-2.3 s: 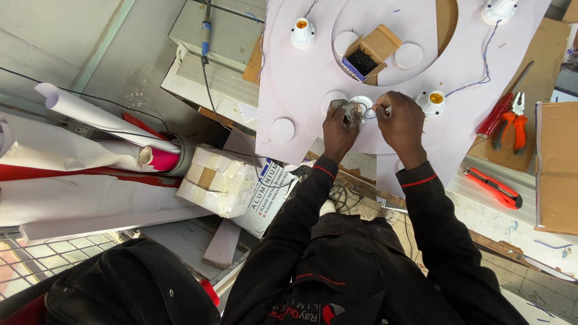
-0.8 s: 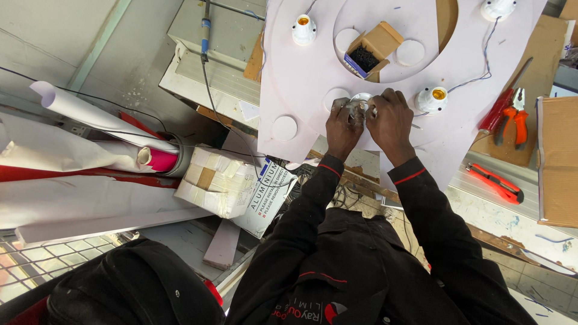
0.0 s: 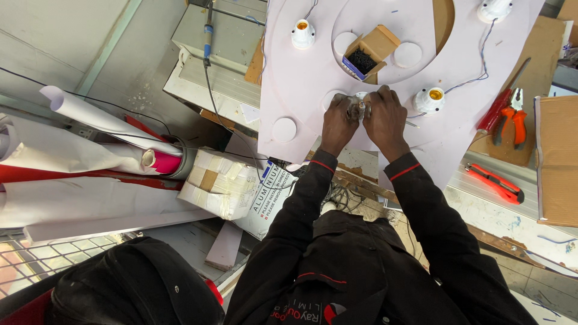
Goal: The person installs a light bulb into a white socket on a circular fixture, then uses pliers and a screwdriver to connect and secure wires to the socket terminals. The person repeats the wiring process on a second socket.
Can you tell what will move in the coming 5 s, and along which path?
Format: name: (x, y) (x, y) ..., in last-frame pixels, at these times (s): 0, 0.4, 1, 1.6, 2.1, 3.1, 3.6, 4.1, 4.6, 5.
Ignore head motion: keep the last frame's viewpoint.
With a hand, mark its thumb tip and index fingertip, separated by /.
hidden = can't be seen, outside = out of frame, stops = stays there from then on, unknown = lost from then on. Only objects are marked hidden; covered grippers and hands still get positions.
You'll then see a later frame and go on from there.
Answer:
clear-handled tester screwdriver: (367, 110) (377, 106) (381, 84) (380, 84) (380, 84) (372, 84) stops
right hand: (368, 106)/(369, 104) (371, 113)/(368, 96) (372, 79)/(374, 74) (370, 76)/(373, 74) (371, 79)/(371, 73) (374, 86)/(366, 57) (372, 85)/(367, 60) (366, 82)/(367, 62) (372, 84)/(369, 61) (362, 85)/(362, 65)

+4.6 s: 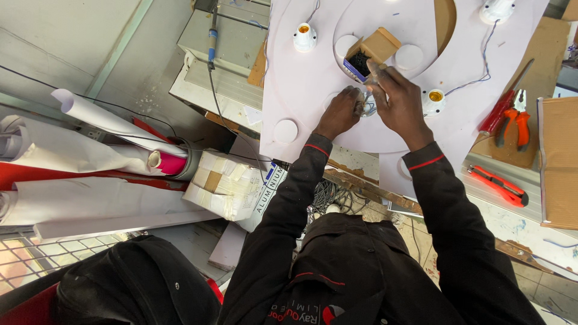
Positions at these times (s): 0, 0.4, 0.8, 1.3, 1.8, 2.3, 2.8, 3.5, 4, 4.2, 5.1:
clear-handled tester screwdriver: (370, 80) (368, 81) (367, 79) (368, 82) (368, 81) (365, 81) (367, 82) (371, 81) (364, 84) (367, 88) (393, 103)
right hand: (371, 83)/(368, 61) (362, 85)/(362, 64) (366, 82)/(362, 57) (374, 87)/(366, 62) (368, 83)/(365, 65) (365, 85)/(357, 67) (366, 85)/(362, 67) (369, 83)/(368, 66) (364, 83)/(356, 66) (361, 85)/(358, 72) (389, 96)/(388, 82)

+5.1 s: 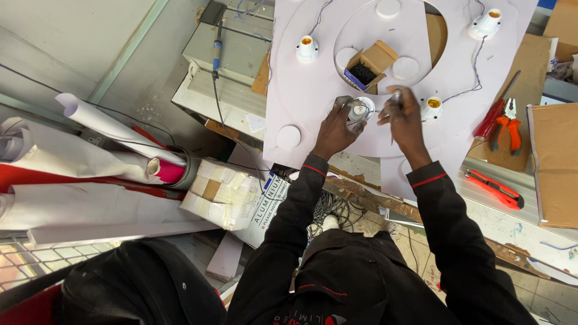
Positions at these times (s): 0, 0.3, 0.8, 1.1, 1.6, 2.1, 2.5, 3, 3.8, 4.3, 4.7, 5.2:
white bulb socket: (361, 108) (359, 116) (361, 113) (362, 111) (374, 114) (363, 94) stops
clear-handled tester screwdriver: (394, 108) (372, 124) (392, 120) (423, 114) (457, 100) (459, 108) (518, 117) (493, 109) (423, 98) (400, 105) (475, 94) (444, 83)
left hand: (362, 124)/(359, 104) (359, 131)/(357, 108) (360, 129)/(354, 104) (369, 125)/(357, 99) (379, 129)/(373, 98) (351, 110)/(344, 85) (404, 88)/(407, 84) (430, 91)/(436, 92) (398, 95)/(398, 96) (367, 103)/(368, 98) (377, 97)/(379, 95) (396, 99)/(397, 100)
right hand: (390, 102)/(389, 89) (365, 128)/(359, 121) (379, 119)/(379, 109) (413, 107)/(409, 102) (448, 90)/(445, 88) (447, 97)/(444, 98) (508, 108)/(502, 106) (485, 98)/(480, 100) (406, 87)/(401, 84) (389, 94)/(384, 92) (486, 77)/(499, 74) (445, 88)/(440, 73)

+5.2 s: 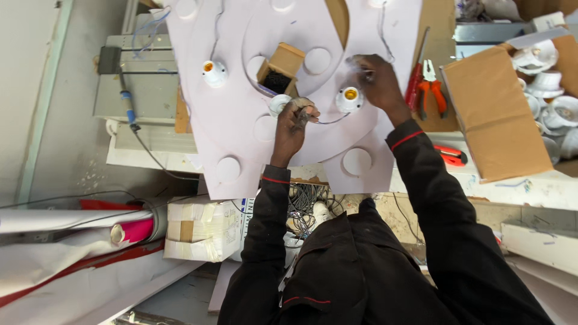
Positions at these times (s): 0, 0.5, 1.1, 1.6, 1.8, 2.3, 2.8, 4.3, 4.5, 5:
red-handled screwdriver: (415, 77) (413, 68) (406, 71) (354, 92) (358, 100) (337, 101) (336, 105) (356, 97) (352, 99) (344, 105)
left hand: (309, 108)/(313, 106) (314, 107)/(318, 108) (300, 112)/(303, 109) (279, 112)/(277, 110) (281, 115)/(279, 112) (279, 117)/(281, 115) (281, 119)/(281, 116) (286, 123)/(280, 113) (280, 122)/(281, 117) (281, 123)/(281, 118)
right hand: (358, 73)/(348, 60) (399, 107)/(401, 80) (413, 98)/(415, 81) (359, 116)/(356, 101) (378, 98)/(388, 90) (359, 92)/(373, 80) (353, 93)/(375, 86) (384, 84)/(395, 78) (378, 86)/(392, 77) (368, 90)/(382, 88)

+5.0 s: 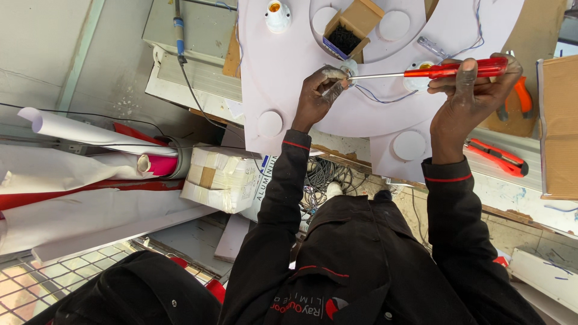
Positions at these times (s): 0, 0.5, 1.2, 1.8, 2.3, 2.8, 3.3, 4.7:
white bulb socket: (348, 70) (348, 70) (348, 70) (348, 74) (350, 74) (350, 74) (349, 71) (339, 82)
red-handled screwdriver: (435, 72) (438, 74) (450, 71) (453, 67) (454, 81) (464, 78) (464, 77) (461, 82)
left hand: (347, 83)/(347, 78) (350, 88)/(350, 76) (327, 86)/(323, 52) (331, 74)/(327, 56) (329, 75)/(327, 65) (325, 80)/(326, 67) (325, 72)/(328, 65) (327, 87)/(336, 81)
right hand: (474, 60)/(485, 62) (477, 61)/(490, 66) (486, 68)/(499, 72) (479, 86)/(478, 81) (492, 97)/(494, 94) (483, 89)/(501, 81) (481, 94)/(497, 72) (340, 86)/(344, 84)

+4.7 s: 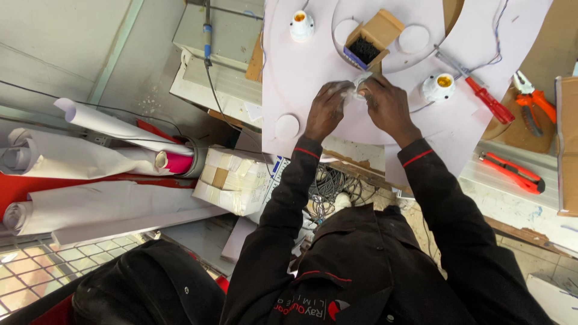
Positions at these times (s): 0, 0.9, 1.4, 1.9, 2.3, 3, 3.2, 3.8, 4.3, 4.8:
left hand: (346, 94)/(355, 87) (350, 98)/(354, 98) (341, 85)/(350, 92) (348, 98)/(353, 97) (339, 87)/(350, 95) (348, 82)/(350, 87) (346, 79)/(346, 79) (347, 81)/(351, 77) (342, 85)/(345, 77) (350, 77)/(350, 77)
right hand: (359, 93)/(362, 91) (366, 95)/(363, 91) (359, 92)/(364, 88) (363, 96)/(359, 94) (360, 95)/(362, 92) (371, 73)/(364, 70) (384, 47)/(381, 50) (358, 80)/(355, 77) stops

